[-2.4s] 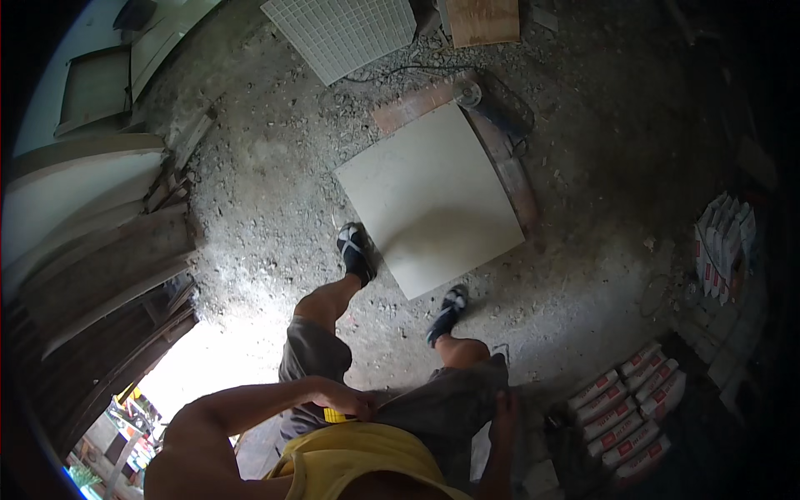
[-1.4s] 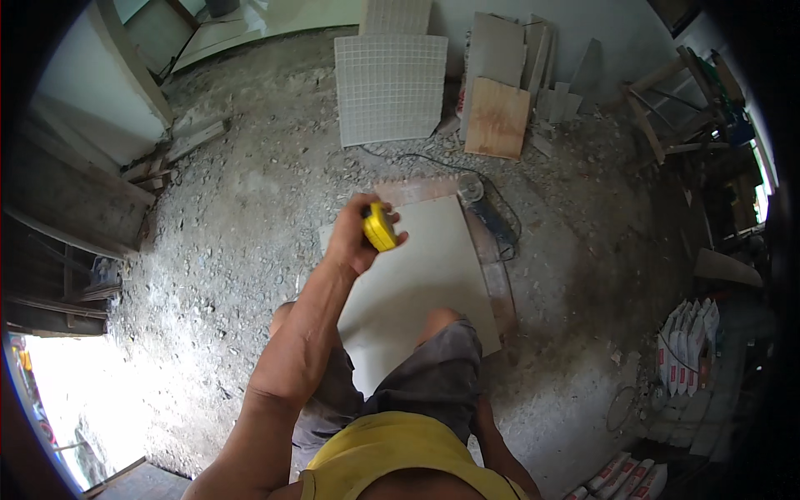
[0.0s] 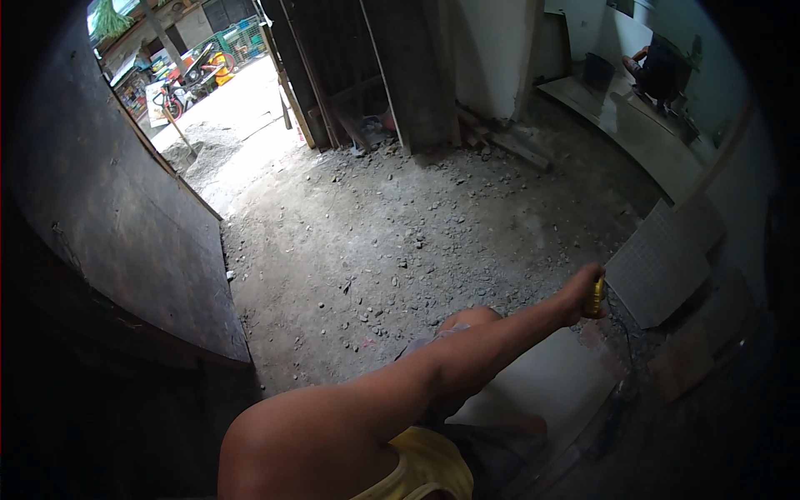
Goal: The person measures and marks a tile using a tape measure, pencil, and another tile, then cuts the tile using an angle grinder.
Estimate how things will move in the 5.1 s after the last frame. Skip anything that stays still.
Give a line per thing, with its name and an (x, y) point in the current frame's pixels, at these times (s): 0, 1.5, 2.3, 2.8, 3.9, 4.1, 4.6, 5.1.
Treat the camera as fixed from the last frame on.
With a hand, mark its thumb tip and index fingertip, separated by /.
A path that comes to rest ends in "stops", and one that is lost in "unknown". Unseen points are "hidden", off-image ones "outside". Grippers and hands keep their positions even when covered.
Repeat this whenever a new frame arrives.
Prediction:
yellow tape measure: (596, 296) (594, 320) (603, 346) (596, 352) (591, 402) (590, 410) (567, 401) (527, 306)
yellow pencil: hidden hidden hidden hidden outside (544, 480) (541, 444) (575, 478)
left hand: (601, 270)/(605, 281) (610, 300)/(611, 307) (620, 331)/(620, 339) (615, 339)/(612, 345) (605, 380)/(599, 379) (583, 430)/(583, 414) (569, 418)/(569, 385) (530, 311)/(526, 309)
right hand: (489, 480)/(491, 483) (458, 469)/(466, 467) (461, 479)/(460, 470) (448, 476)/(464, 475) outside (583, 460)/(579, 453) (582, 415)/(582, 411) (618, 447)/(613, 448)

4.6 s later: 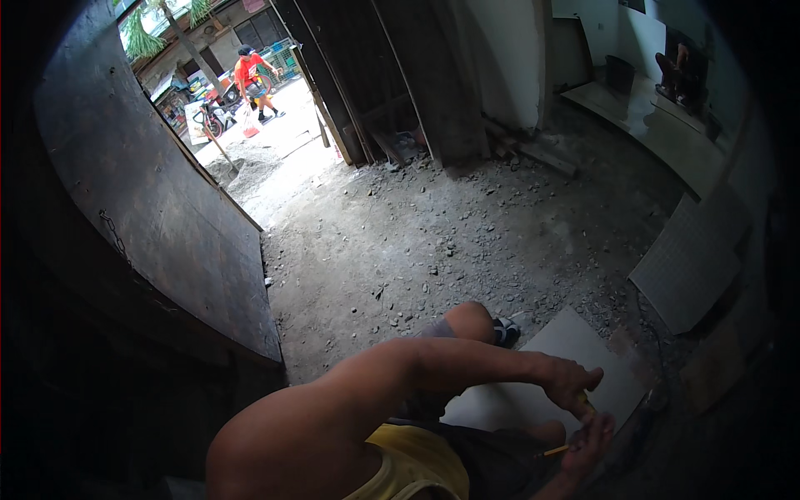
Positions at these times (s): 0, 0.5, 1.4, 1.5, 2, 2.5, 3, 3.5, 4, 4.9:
yellow tape measure: (585, 401) (549, 306) (508, 317) (507, 314) (529, 309) (549, 307) (561, 318) (564, 315) stops
yellow pencil: (558, 450) (594, 491) hidden hidden hidden hidden (566, 453) (612, 422) (639, 381) (632, 353)
left hand: (585, 419)/(588, 384) (552, 311)/(548, 309) (512, 322)/(508, 320) (510, 316)/(506, 316) (532, 312)/(528, 312) (552, 308)/(551, 309) (563, 319)/(562, 321) (566, 315)/(563, 317) (566, 314)/(568, 311) (565, 314)/(567, 310)
right hand: (602, 419)/(603, 415) (641, 458)/(636, 460) (500, 494)/(491, 496) (500, 492)/(491, 495) (492, 491)/(485, 494) (509, 499)/outside (567, 456)/(570, 458) (608, 413)/(607, 407) (637, 364)/(631, 364) (625, 344)/(621, 346)

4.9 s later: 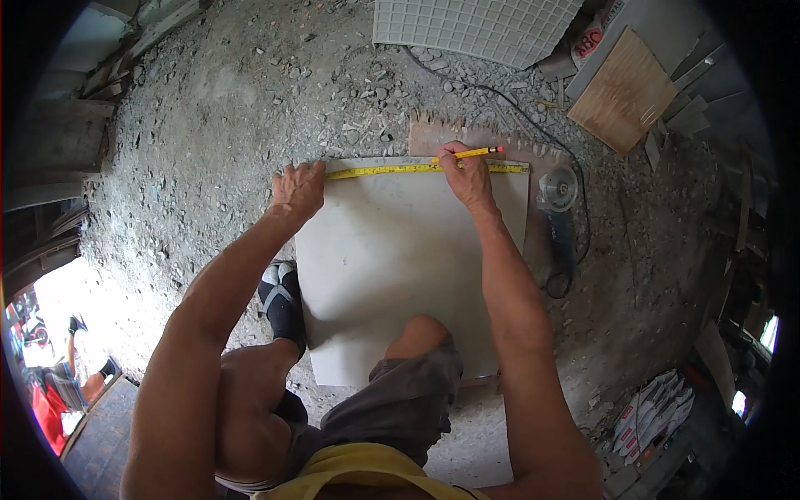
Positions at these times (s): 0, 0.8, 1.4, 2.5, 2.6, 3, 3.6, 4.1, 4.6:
yellow pencil: (469, 154) (455, 158) (466, 169) (460, 179) (466, 180) (471, 175) (454, 169) (460, 162) (457, 163)
right hand: (445, 152)/(442, 152) (430, 157)/(429, 157) (439, 162)/(435, 161) (434, 171)/(432, 172) (438, 171)/(435, 172) (439, 168)/(436, 167) (427, 164)/(424, 163) stops

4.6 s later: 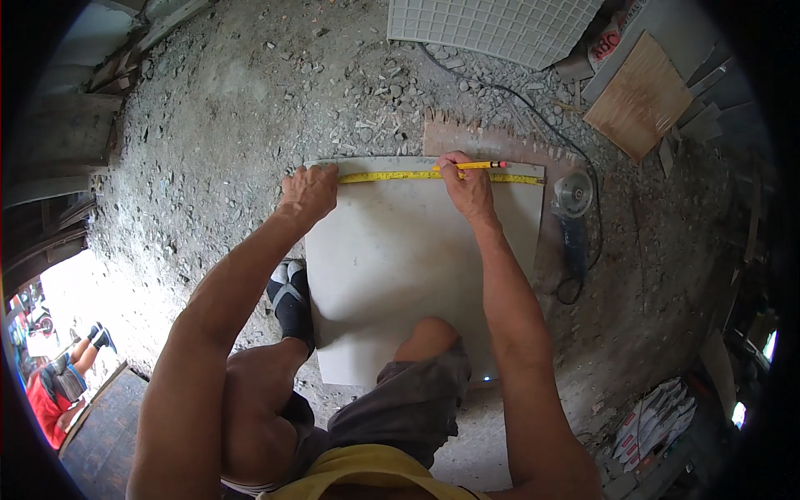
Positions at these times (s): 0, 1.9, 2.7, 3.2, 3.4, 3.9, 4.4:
yellow tape measure: (325, 181) (326, 180) (326, 179) (326, 181) (326, 180) (324, 193) (333, 282)
yellow pencil: (472, 165) (468, 169) (468, 170) (469, 171) (470, 176) (503, 186) (512, 385)
left hand: (331, 181)/(329, 176) (332, 179)/(329, 176) (331, 180)/(327, 178) (330, 182)/(328, 179) (331, 181)/(328, 178) (330, 194)/(332, 189) (343, 282)/(339, 279)
right hand: (446, 162)/(442, 161) (441, 165)/(442, 163) (443, 165)/(442, 165) (444, 165)/(442, 165) (443, 164)/(441, 164) (475, 174)/(474, 170) (506, 372)/(499, 369)

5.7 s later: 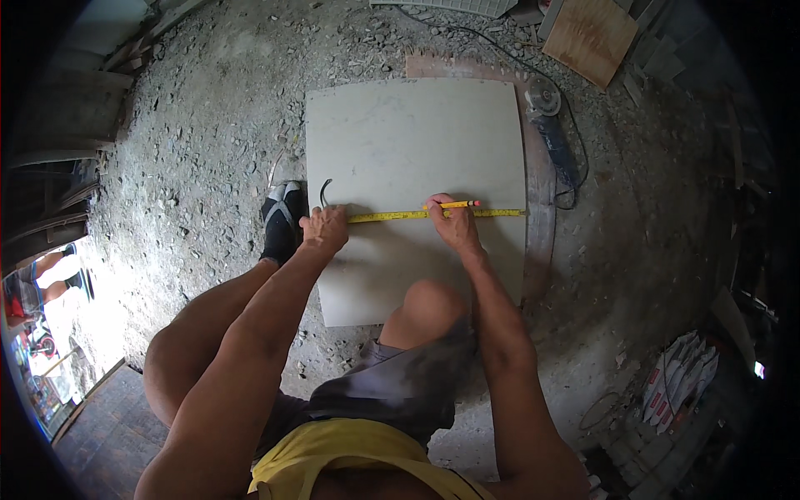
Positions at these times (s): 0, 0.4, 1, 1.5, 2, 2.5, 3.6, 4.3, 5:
yellow pencil: (454, 205) (453, 206) (460, 204) (459, 204) (457, 204) (457, 206) (456, 210) (459, 203) (566, 301)
left hand: (341, 221)/(338, 216) (341, 220)/(338, 216) (338, 222)/(339, 216) (338, 222)/(339, 217) (338, 223)/(338, 216) (340, 221)/(338, 217) (338, 223)/(339, 218) (348, 231)/(348, 229) (305, 148)/(277, 129)
right hand: (431, 203)/(431, 202) (430, 204)/(430, 204) (438, 202)/(437, 203) (437, 202)/(437, 203) (437, 203)/(436, 204) (437, 205)/(436, 204) (436, 204)/(437, 206) (443, 203)/(445, 200) (556, 289)/(545, 283)

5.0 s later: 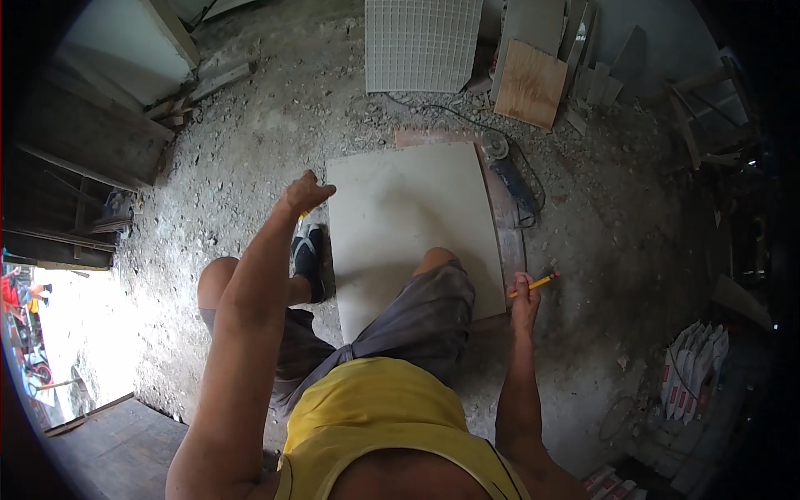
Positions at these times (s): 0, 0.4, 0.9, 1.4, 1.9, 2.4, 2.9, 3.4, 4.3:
yellow pencil: (534, 285) (522, 272) (517, 135) (542, 142) (592, 130) (530, 214) (512, 197) (480, 139) (463, 35)
large grid-backed tile with a cut corner: (421, 44) (421, 44) (421, 44) (421, 44) (421, 44) (421, 44) (421, 44) outside outside
left hand: (334, 192)/(312, 182) (350, 249)/(335, 233) (364, 301)/(349, 288) (362, 300)/(352, 288) (369, 291)/(357, 270) (374, 240)/(370, 218) (388, 155)/(391, 138) (383, 65)/(377, 58) (381, 13)/(388, 7)
right hand: (523, 276)/(515, 276) (511, 281)/(512, 281) (540, 185)/(525, 128) (579, 183)/(543, 116) (637, 190)/(587, 124) (520, 223)/(518, 231) (496, 197)/(492, 205) (465, 141)/(463, 150) (458, 41)/(470, 33)

